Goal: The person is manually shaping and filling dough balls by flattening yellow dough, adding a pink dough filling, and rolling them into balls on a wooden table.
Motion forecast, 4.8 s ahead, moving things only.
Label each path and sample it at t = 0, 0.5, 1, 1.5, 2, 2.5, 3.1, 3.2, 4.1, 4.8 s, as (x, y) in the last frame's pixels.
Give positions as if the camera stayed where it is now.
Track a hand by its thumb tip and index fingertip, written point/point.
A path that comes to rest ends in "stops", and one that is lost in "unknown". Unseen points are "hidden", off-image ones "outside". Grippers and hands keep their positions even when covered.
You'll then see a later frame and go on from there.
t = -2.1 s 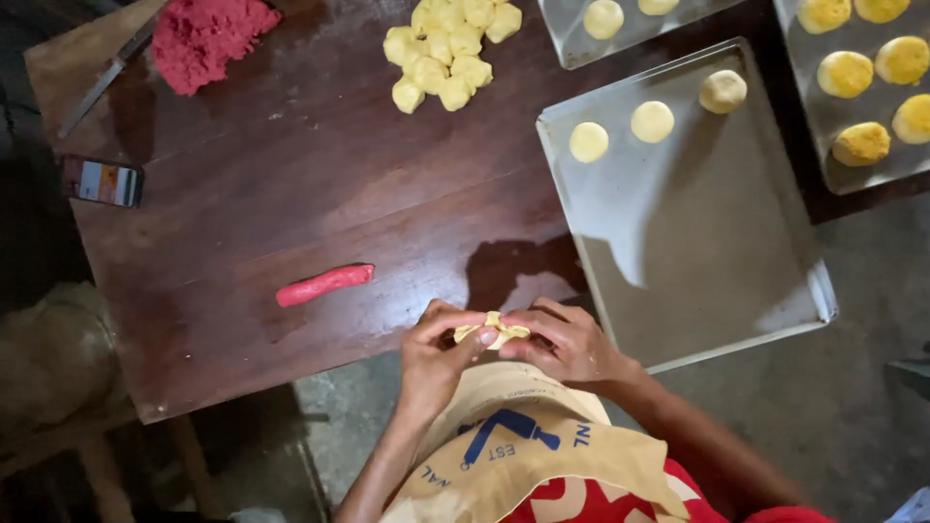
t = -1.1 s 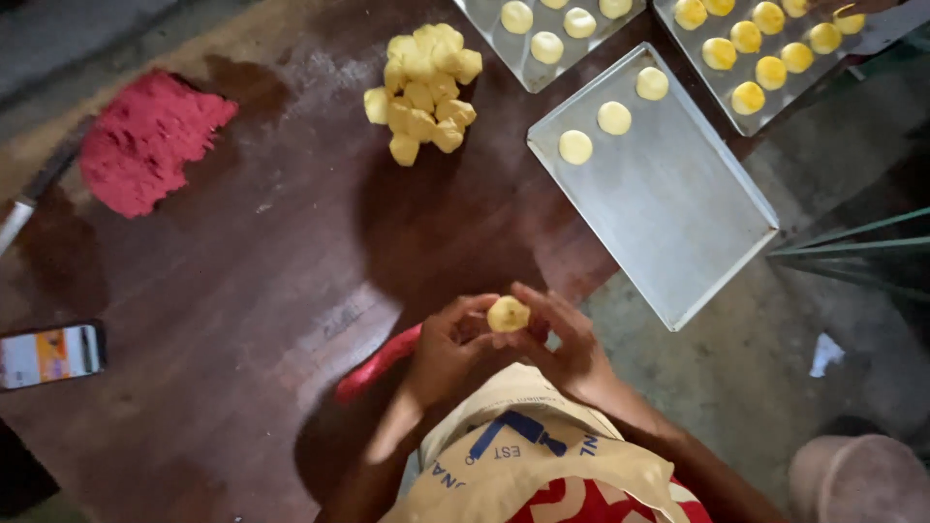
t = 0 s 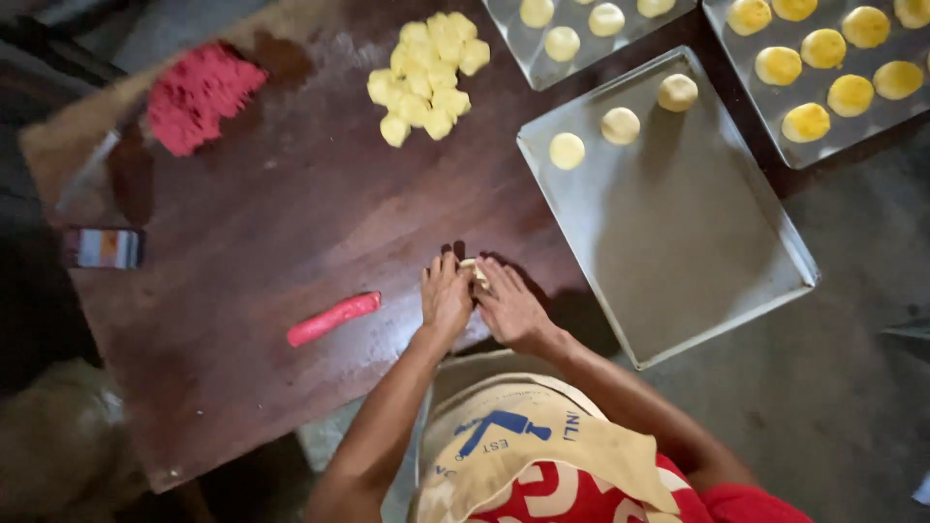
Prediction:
yellow dough piece: (474, 272) (470, 273) (474, 285) (469, 276) (469, 281) (490, 270) (594, 177) (590, 181) (582, 188) (582, 188)
yellow dough piece: (394, 129) (394, 129) (394, 129) (394, 129) (394, 129) (394, 129) (394, 129) (394, 129) (401, 128) (444, 291)
left hand: (469, 282)/(473, 278) (456, 326)/(472, 279) (467, 290)/(470, 283) (471, 331)/(461, 274) (411, 293)/(413, 277) (428, 299)/(431, 294) (452, 313)/(450, 312) (450, 328)/(448, 324) (413, 129)/(403, 128) (432, 290)/(449, 295)
right hand: (475, 308)/(472, 285) (465, 341)/(462, 290) (473, 284)/(472, 280) (457, 340)/(458, 286) (480, 267)/(484, 255) (498, 269)/(497, 257) (571, 204)/(578, 189) (560, 216)/(580, 174) (524, 319)/(532, 311) (448, 289)/(447, 292)

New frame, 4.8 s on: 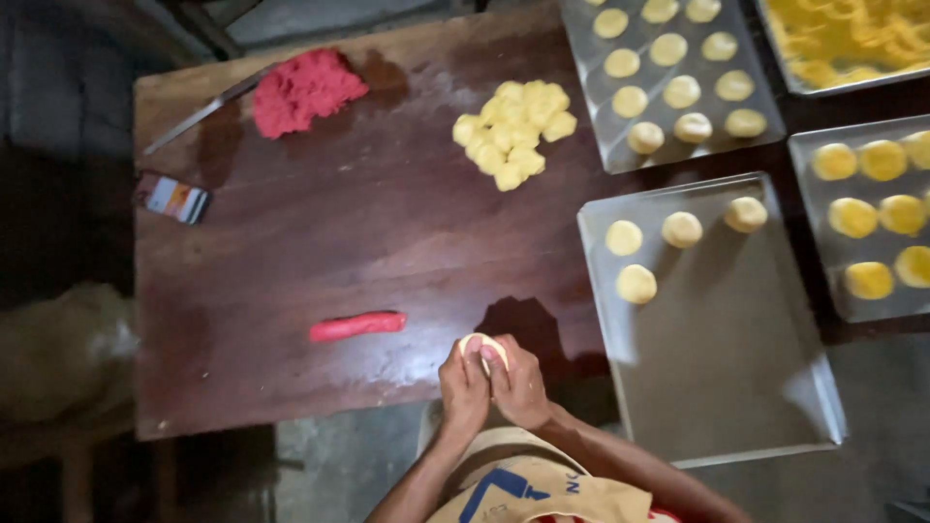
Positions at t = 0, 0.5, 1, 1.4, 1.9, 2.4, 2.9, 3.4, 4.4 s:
yellow dough piece: (482, 349) (342, 347) (339, 311) (358, 315) (425, 327) (469, 332) (416, 353) (461, 346) (507, 331)
small pink filling piece: hidden hidden hidden (436, 330) (426, 326) (468, 333) hidden hidden hidden
left hand: (471, 344)/(484, 352) (337, 346)/(332, 354) (328, 305)/(332, 309) (343, 303)/(353, 308) (411, 327)/(420, 313) (468, 374)/(456, 297) (410, 353)/(409, 337) (444, 379)/(457, 361) (504, 345)/(507, 316)
right hand: (489, 351)/(484, 350) (415, 358)/(411, 334) (375, 333)/(377, 322) (432, 341)/(442, 336) (427, 341)/(447, 288) (478, 330)/(472, 303) (421, 351)/(420, 335) (444, 368)/(448, 338) (506, 336)/(507, 330)

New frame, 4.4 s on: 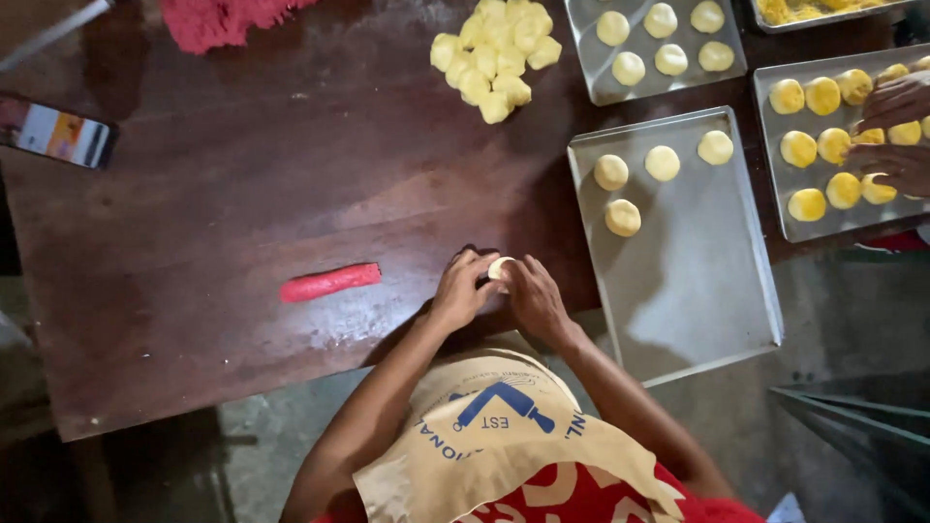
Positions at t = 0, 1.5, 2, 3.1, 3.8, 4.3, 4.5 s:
yellow dough piece: (501, 272) (496, 276) (677, 199) (666, 202) stops
yellow dough piece: (496, 108) (496, 108) (496, 108) (495, 94) (535, 275) (406, 320) (335, 289)
left hand: (499, 286)/(501, 256) (438, 278)/(444, 264) (471, 281)/(467, 275) (497, 106)/(505, 83) (535, 274)/(535, 276) (402, 324)/(400, 313) (324, 284)/(335, 288)
right hand: (505, 275)/(504, 270) (504, 278)/(510, 276) (670, 209)/(676, 217) (538, 332)/(540, 327) (548, 274)/(536, 264) (440, 300)/(427, 289) (362, 279)/(359, 246)

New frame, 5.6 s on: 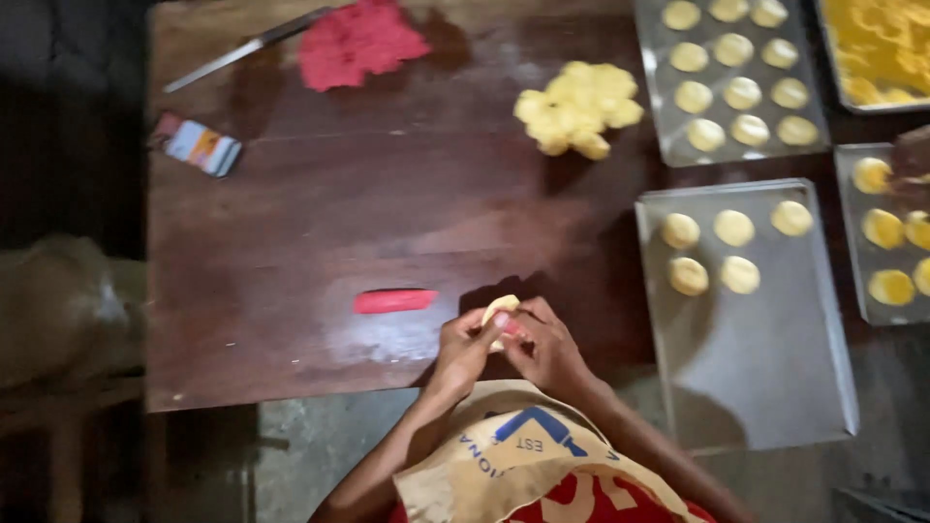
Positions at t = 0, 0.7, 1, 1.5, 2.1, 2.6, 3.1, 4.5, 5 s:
yellow dough piece: (500, 318) (499, 365) (413, 365) (366, 312) (511, 311) (588, 326) (534, 338) (553, 309) (559, 306)
small pink filling piece: (510, 327) (498, 365) (414, 364) (364, 312) (509, 310) (593, 326) hidden hidden hidden
left hand: (508, 315)/(508, 308) (495, 363)/(484, 347) (409, 366)/(402, 353) (360, 309)/(356, 298) (512, 315)/(510, 282) (578, 350)/(577, 295) (530, 332)/(530, 316) (536, 321)/(532, 290) (555, 308)/(556, 305)
right hand: (504, 334)/(501, 325) (561, 337)/(551, 319) (432, 314)/(420, 287) (451, 281)/(453, 274) (517, 313)/(519, 291) (596, 335)/(597, 301) (546, 337)/(538, 322) (558, 302)/(558, 303) (560, 324)/(559, 304)

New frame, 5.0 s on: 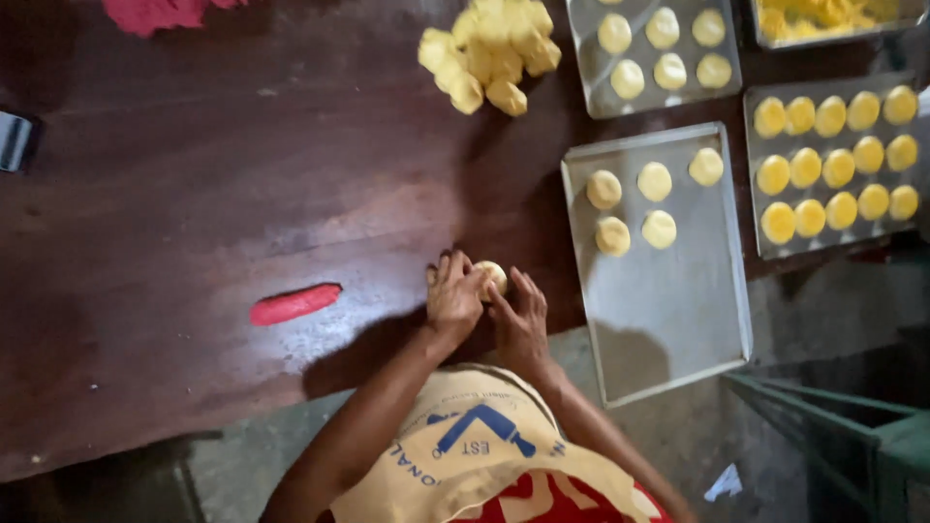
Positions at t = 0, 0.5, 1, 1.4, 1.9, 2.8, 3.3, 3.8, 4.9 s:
yellow dough piece: (490, 280) (480, 280) (475, 282) (614, 282) (696, 228) stops
yellow dough piece: hidden (435, 54) (435, 54) (435, 54) (435, 54) (447, 68) (525, 254) (447, 357) (349, 323)
left hand: (486, 287)/(486, 283) (479, 325)/(485, 288) (428, 275)/(443, 261) (376, 289)/(382, 276) (412, 340)/(406, 325) (451, 36)/(424, 37) (503, 236)/(514, 243) (428, 346)/(431, 350) (346, 319)/(351, 310)
right hand: (492, 307)/(489, 286) (476, 350)/(486, 291) (486, 286)/(499, 263) (647, 305)/(659, 287) (528, 327)/(531, 341) (528, 354)/(527, 345) (560, 268)/(548, 242) (453, 340)/(446, 350) (353, 330)/(350, 312)

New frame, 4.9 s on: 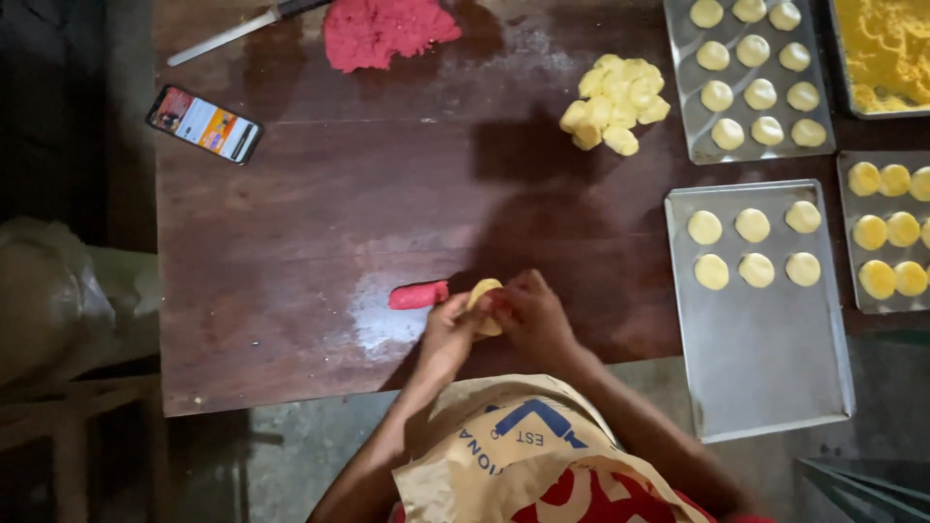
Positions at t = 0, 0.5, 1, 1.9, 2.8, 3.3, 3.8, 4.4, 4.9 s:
yellow dough piece: (487, 307) (625, 333) (681, 352) (607, 311) (596, 306) (584, 309) (664, 334) (770, 323) (749, 316)
small pink filling piece: (493, 302) (618, 332) hidden hidden hidden hidden hidden hidden hidden
left hand: (486, 302)/(488, 296) (606, 333)/(598, 301) (668, 356)/(663, 330) (596, 329)/(611, 301) (575, 316)/(579, 310) (550, 324)/(581, 307) (488, 280)/(492, 271) (572, 356)/(570, 345) (577, 258)/(579, 249)
right hand: (496, 310)/(495, 294) (625, 336)/(622, 308) (675, 350)/(668, 333) (611, 321)/(612, 305) (578, 354)/(585, 314) (579, 325)/(585, 303) (661, 346)/(673, 336) (717, 351)/(745, 324) (707, 337)/(728, 310)

